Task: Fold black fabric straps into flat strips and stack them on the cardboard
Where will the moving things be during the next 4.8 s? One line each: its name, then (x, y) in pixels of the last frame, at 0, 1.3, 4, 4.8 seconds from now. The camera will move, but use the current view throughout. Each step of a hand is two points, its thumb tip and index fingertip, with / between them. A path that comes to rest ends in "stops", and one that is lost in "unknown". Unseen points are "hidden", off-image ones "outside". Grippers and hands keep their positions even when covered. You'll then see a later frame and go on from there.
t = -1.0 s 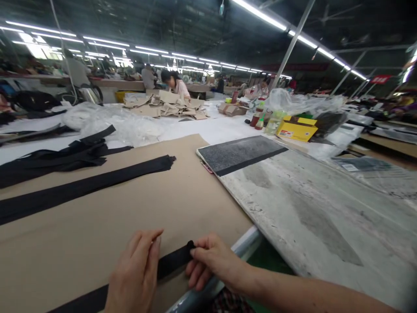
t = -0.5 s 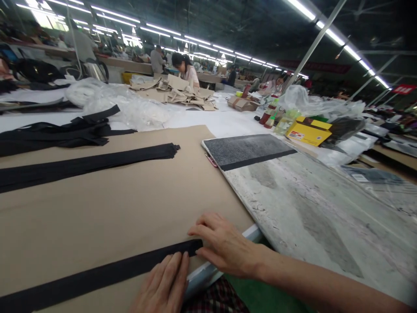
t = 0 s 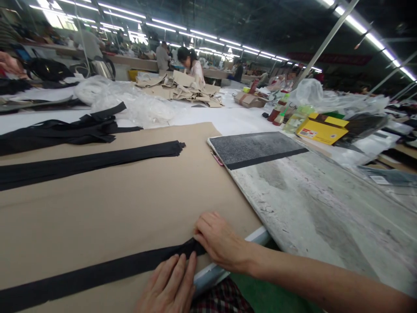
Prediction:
black fabric strap: (91, 276) (75, 284) hidden (126, 268)
right hand: (197, 235)/(198, 238) (181, 245)/(183, 242) (219, 237)/(207, 226) (202, 251)/(197, 234)

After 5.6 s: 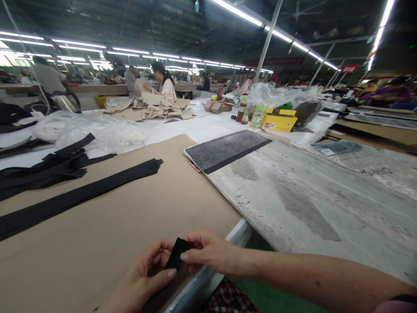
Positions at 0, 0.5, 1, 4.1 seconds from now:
black fabric strap: (166, 270) (178, 273) (178, 273) (109, 278)
left hand: (177, 268)/(178, 256) (173, 258)/(177, 250) (173, 258)/(178, 248) (187, 295)/(189, 271)
right hand: (182, 261)/(183, 261) (185, 259)/(181, 269) (186, 259)/(188, 273) (198, 251)/(191, 254)

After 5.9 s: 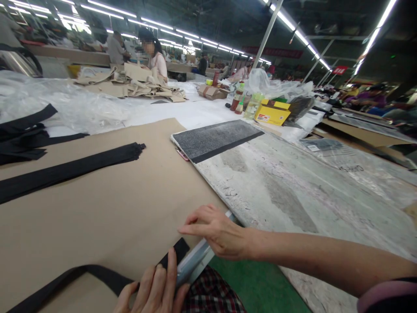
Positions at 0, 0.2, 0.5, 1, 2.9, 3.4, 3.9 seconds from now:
black fabric strap: hidden (75, 273) (64, 281) (52, 293) outside (31, 252) (41, 245)
right hand: (202, 235)/(179, 235) (196, 251)/(175, 248) (195, 247)/(176, 241) (196, 242)/(182, 241) (146, 176)/(154, 177) (152, 145)/(158, 145) (143, 137)/(143, 137)

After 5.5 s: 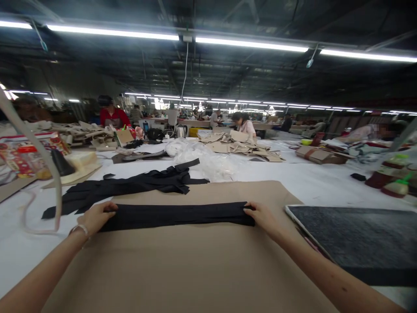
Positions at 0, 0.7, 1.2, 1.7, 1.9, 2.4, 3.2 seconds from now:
black fabric strap: (394, 276) (394, 276) (394, 276) (394, 276) (394, 276) outside outside
left hand: (122, 206)/(118, 207) (170, 218)/(173, 212) unknown
right hand: (245, 210)/(244, 210) (246, 212)/(244, 207) (288, 215)/(286, 213) (388, 296)/(365, 277) (383, 291)/(368, 280) (376, 280)/(373, 283) unknown

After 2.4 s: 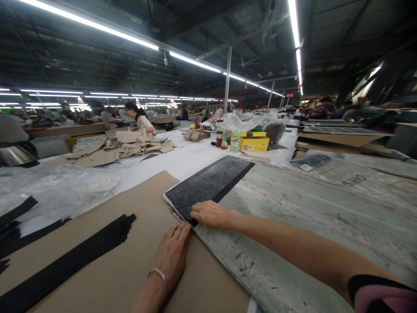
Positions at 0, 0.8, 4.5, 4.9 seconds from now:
black fabric strap: (230, 186) (248, 169) hidden outside
right hand: (195, 218)/(196, 221) (327, 136)/(326, 136) outside unknown

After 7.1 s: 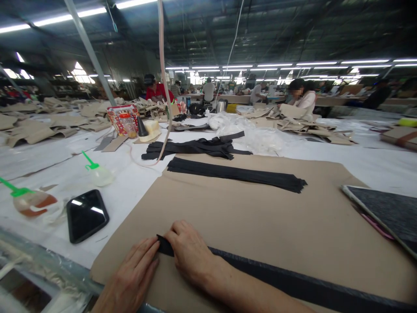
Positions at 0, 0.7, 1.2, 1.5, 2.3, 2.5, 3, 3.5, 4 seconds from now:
black fabric strap: (257, 271) (259, 273) (255, 271) (260, 270) (271, 272) (273, 273) (275, 275) (284, 282) (274, 281)
left hand: (155, 264)/(162, 243) (153, 263)/(161, 242) (150, 261)/(160, 240) (149, 259)/(161, 242) (154, 251)/(170, 238) (152, 252)/(172, 239) (148, 254)/(176, 241) stops
right hand: (174, 244)/(166, 244) (170, 246)/(164, 242) (170, 248)/(158, 237) (172, 242)/(165, 240) (183, 251)/(180, 250) (186, 253)/(180, 249) (202, 260)/(196, 257) (224, 268)/(218, 266) (249, 278)/(241, 275)

